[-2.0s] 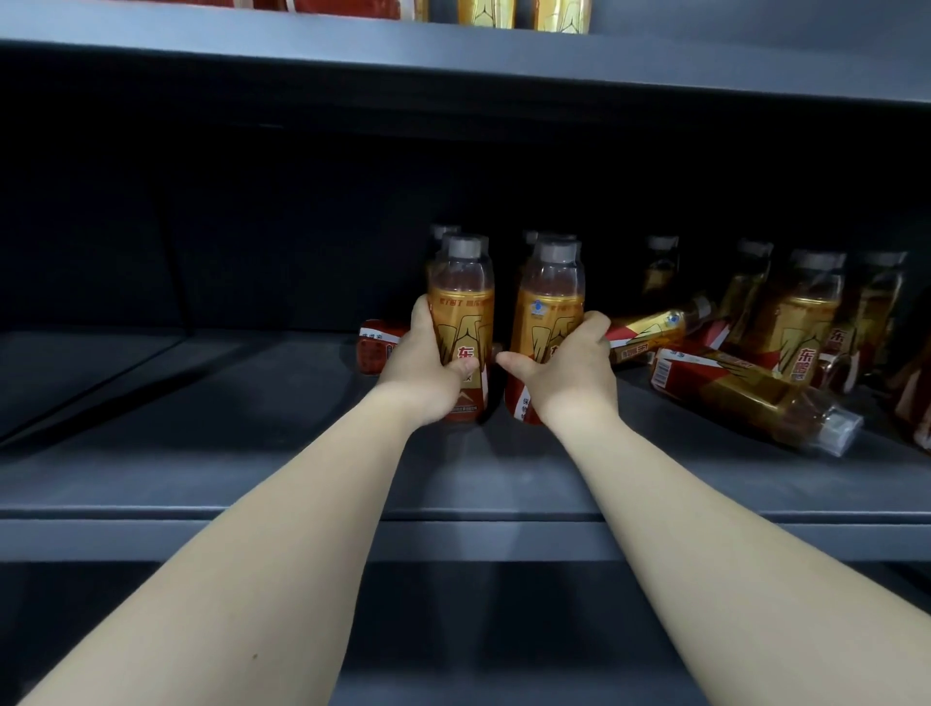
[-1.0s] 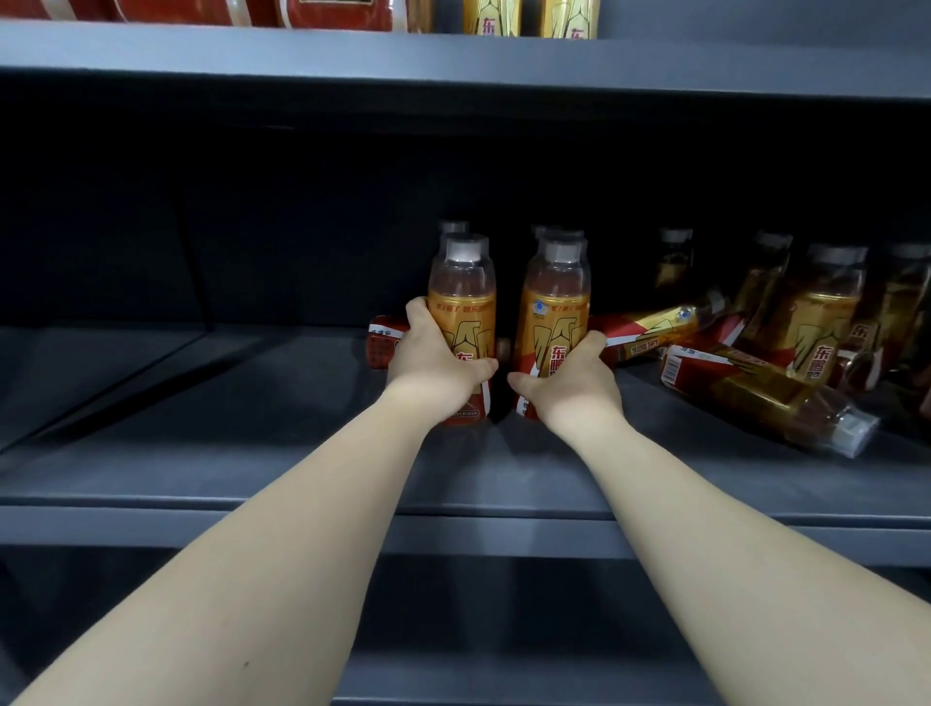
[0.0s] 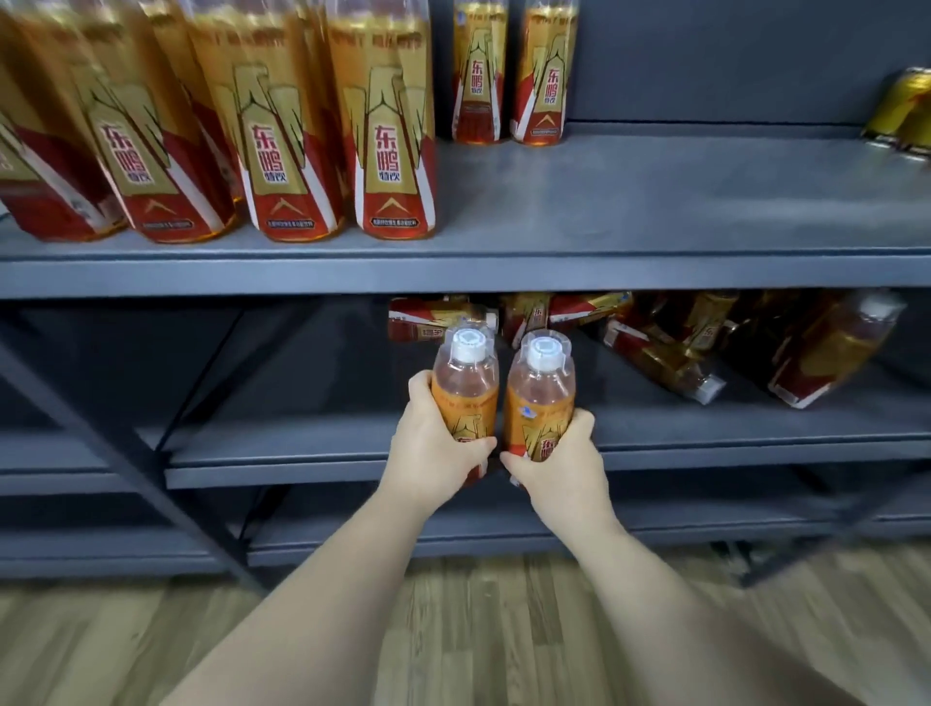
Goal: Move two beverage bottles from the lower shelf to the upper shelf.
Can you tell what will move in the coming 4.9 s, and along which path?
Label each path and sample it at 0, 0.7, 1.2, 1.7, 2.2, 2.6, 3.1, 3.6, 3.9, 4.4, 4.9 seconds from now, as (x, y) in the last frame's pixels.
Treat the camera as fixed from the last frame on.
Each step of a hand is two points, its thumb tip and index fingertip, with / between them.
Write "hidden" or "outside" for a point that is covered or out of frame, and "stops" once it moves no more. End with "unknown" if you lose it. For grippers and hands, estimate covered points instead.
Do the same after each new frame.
amber energy drink bottle: (465, 400) (517, 250) (557, 103) (561, 16) (519, 26) (511, 49) (496, 48) (489, 48) (488, 50) (486, 55) (486, 58)
amber energy drink bottle: (540, 403) (657, 255) (677, 108) (686, 18) (637, 27) (608, 53) (566, 60) (557, 62) stops
left hand: (492, 440)/(445, 375) (565, 313)/(482, 212) (610, 162)/(517, 79) (604, 62)/outside (556, 68)/outside (542, 83)/(481, 28) (518, 88)/(460, 37) (510, 89)/(459, 38) (510, 94)/(457, 39) (507, 108)/(460, 54) (508, 107)/(453, 61)
right hand: (499, 455)/(552, 425) (583, 337)/(670, 293) (602, 190)/(687, 151) (628, 87)/(701, 48) (593, 88)/(655, 58) (570, 107)/(625, 76) (531, 114)/(580, 93) (523, 114)/(570, 93) stops

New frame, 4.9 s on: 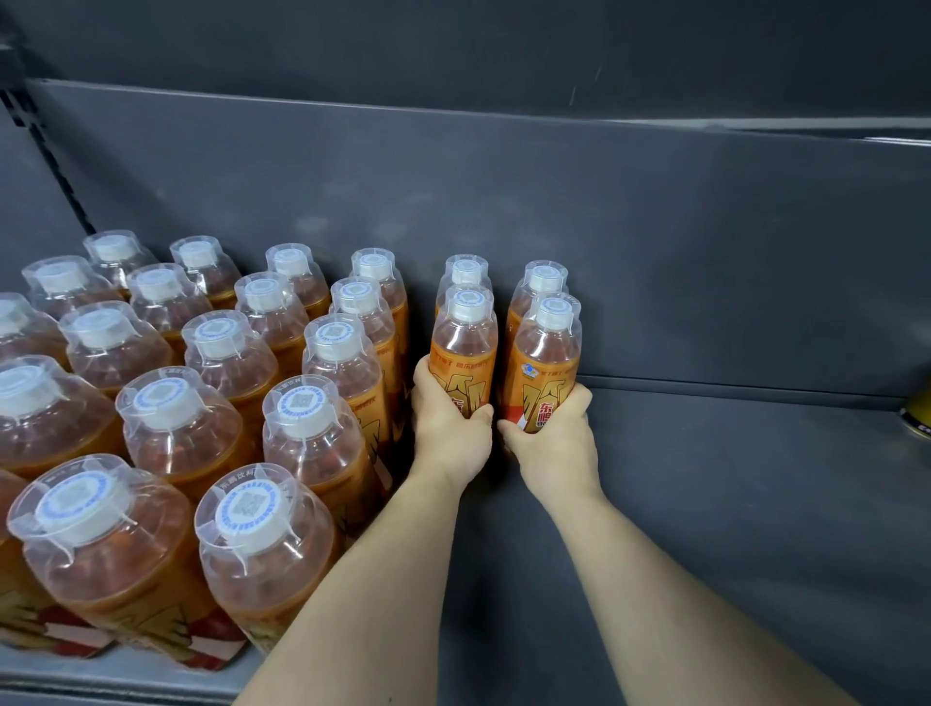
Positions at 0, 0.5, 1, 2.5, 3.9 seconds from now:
left hand: (485, 407)/(432, 350) (495, 401)/(434, 352) (489, 421)/(410, 381) outside outside
right hand: (501, 417)/(555, 393) (502, 418)/(554, 394) (500, 445)/(560, 407) outside outside

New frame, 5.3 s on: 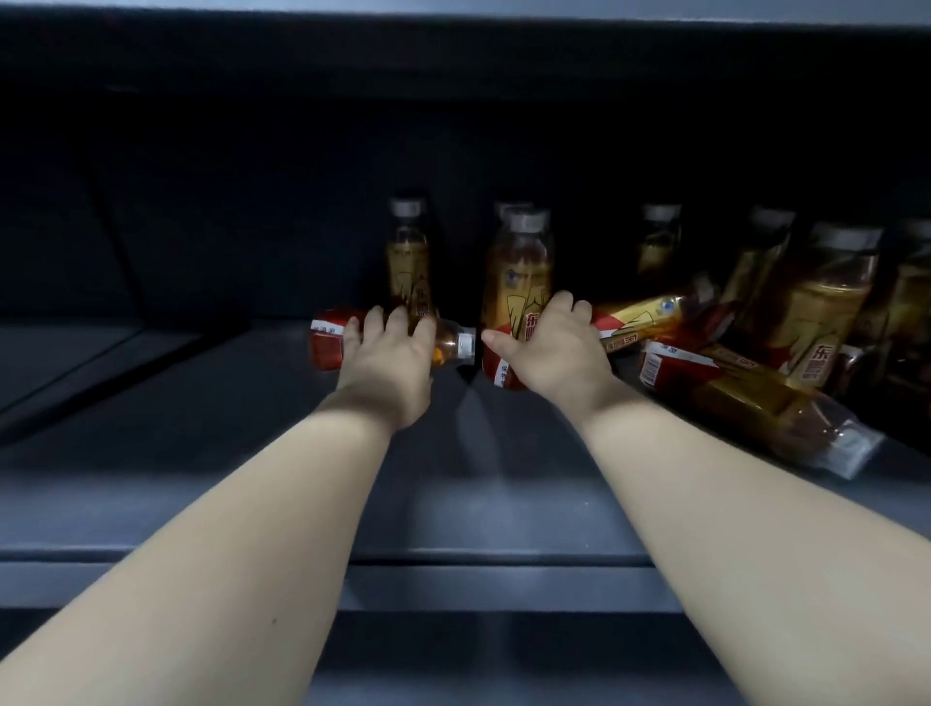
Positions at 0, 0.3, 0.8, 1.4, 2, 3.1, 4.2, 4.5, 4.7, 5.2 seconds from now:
amber energy drink bottle: (390, 342) (392, 344) (405, 303) (445, 320) (447, 321) (428, 329) hidden hidden hidden hidden
amber energy drink bottle: (518, 297) (517, 297) (521, 306) (527, 318) (525, 320) (535, 328) hidden hidden hidden hidden
left hand: (427, 372)/(425, 314) (414, 366)/(428, 304) (431, 303)/(412, 293) (480, 297)/(437, 284) (482, 340)/(431, 302) (469, 357)/(409, 309) unknown
right hand: (486, 330)/(551, 303) (487, 323)/(547, 303) (484, 326)/(552, 301) (491, 344)/(550, 319) (491, 346)/(548, 325) (497, 358)/(556, 333) unknown

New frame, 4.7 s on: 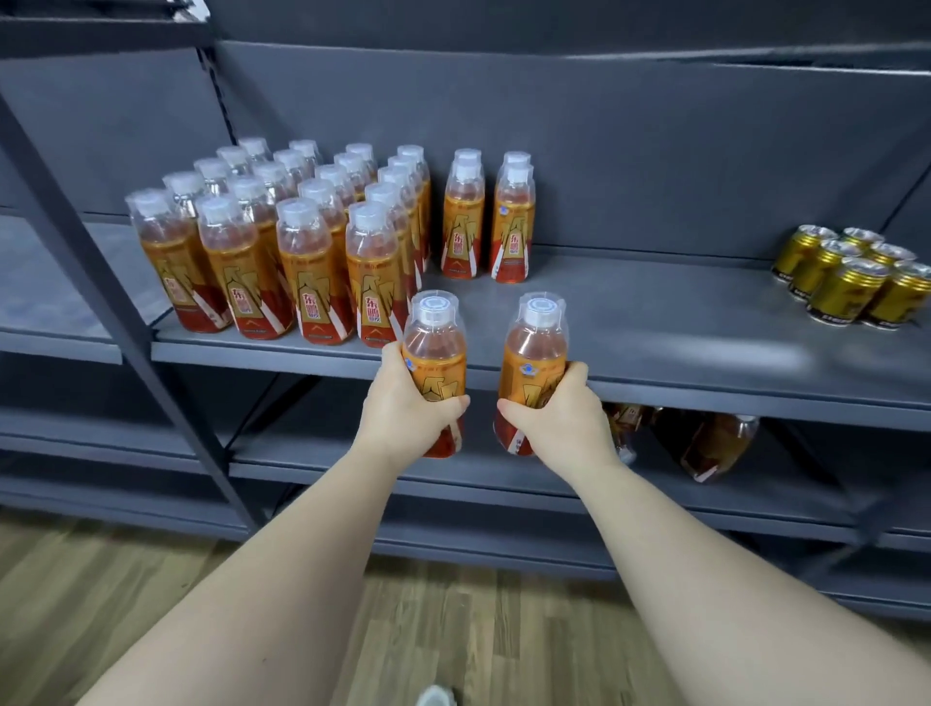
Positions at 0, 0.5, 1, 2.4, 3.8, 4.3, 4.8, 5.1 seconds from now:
amber energy drink bottle: (433, 371) (460, 297) (463, 270) (462, 244) stops
amber energy drink bottle: (532, 371) (550, 291) (537, 268) (517, 248) stops
left hand: (470, 394)/(426, 348) (492, 310)/(451, 266) (485, 275)/(450, 236) (479, 252)/(445, 218) (481, 280)/(444, 251) (499, 331)/(467, 295) (489, 415)/(465, 368) (466, 428)/(445, 386)
right hand: (497, 396)/(550, 375) (519, 311)/(571, 293) (506, 280)/(552, 264) (488, 259)/(529, 251) (508, 288)/(539, 280) (526, 322)/(547, 307) (517, 393)/(536, 361) (498, 409)/(520, 378)

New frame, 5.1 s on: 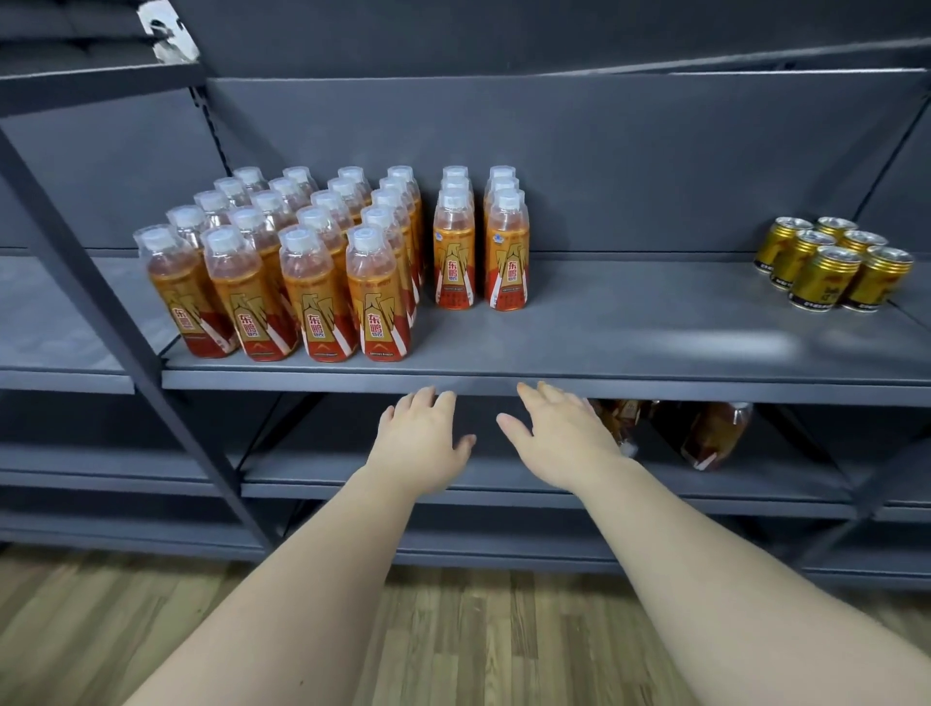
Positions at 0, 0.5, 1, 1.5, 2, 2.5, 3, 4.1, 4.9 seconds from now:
amber energy drink bottle: hidden hidden hidden hidden (442, 381) (442, 381) (442, 381) (443, 347) (440, 377)
amber energy drink bottle: hidden hidden hidden hidden (485, 383) (485, 383) (485, 383) (490, 347) (473, 374)
left hand: (474, 432)/(450, 394) (436, 433)/(420, 392) (413, 451)/(404, 415) (416, 452)/(406, 421) (466, 444)/(456, 417) (473, 418)/(463, 392) (469, 416)/(455, 390) (456, 353)/(432, 345) (452, 374)/(429, 371)
right hand: (504, 412)/(521, 380) (477, 414)/(501, 383) (454, 443)/(481, 414) (454, 445)/(478, 418) (486, 440)/(505, 422) (486, 416)/(498, 394) (476, 410)/(488, 385) (479, 348)/(517, 327) (462, 369)/(474, 375)

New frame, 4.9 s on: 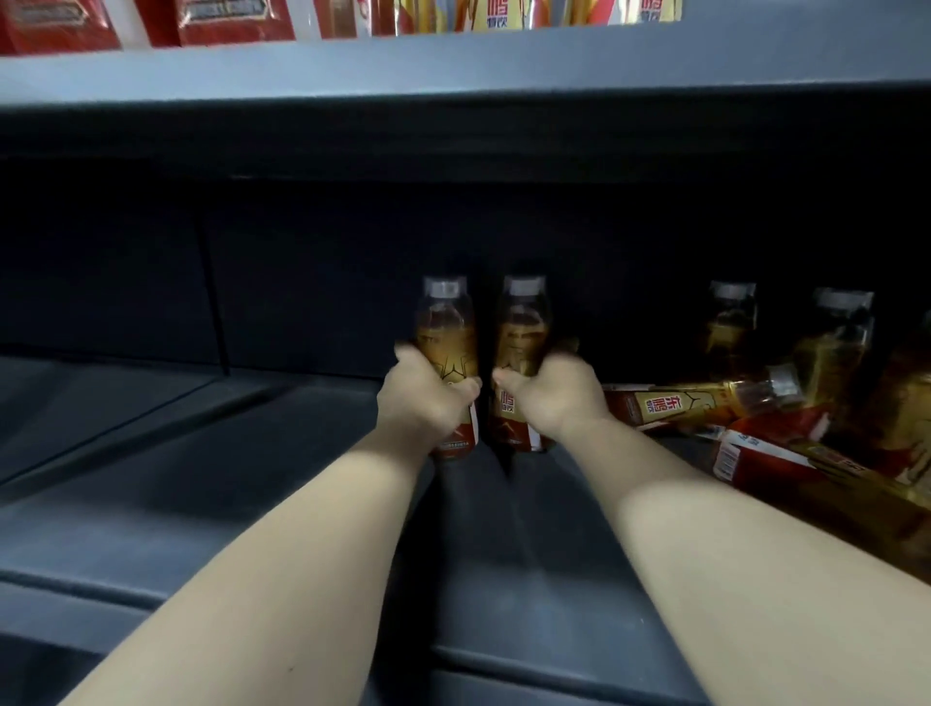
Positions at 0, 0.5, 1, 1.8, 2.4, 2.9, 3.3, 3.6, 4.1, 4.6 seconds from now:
amber energy drink bottle: (447, 361) (417, 395) (415, 405) (371, 401) outside hidden hidden hidden outside outside
amber energy drink bottle: (519, 361) (512, 397) (507, 412) (501, 409) (416, 255) hidden hidden hidden outside outside
left hand: (475, 371)/(428, 363) (458, 400)/(407, 380) (456, 418)/(402, 375) (439, 464)/(375, 397) (297, 533)/(242, 360) unknown
right hand: (497, 366)/(520, 389) (492, 398)/(544, 380) (486, 419)/(552, 389) (459, 461)/(547, 414) (345, 582)/(564, 438) unknown

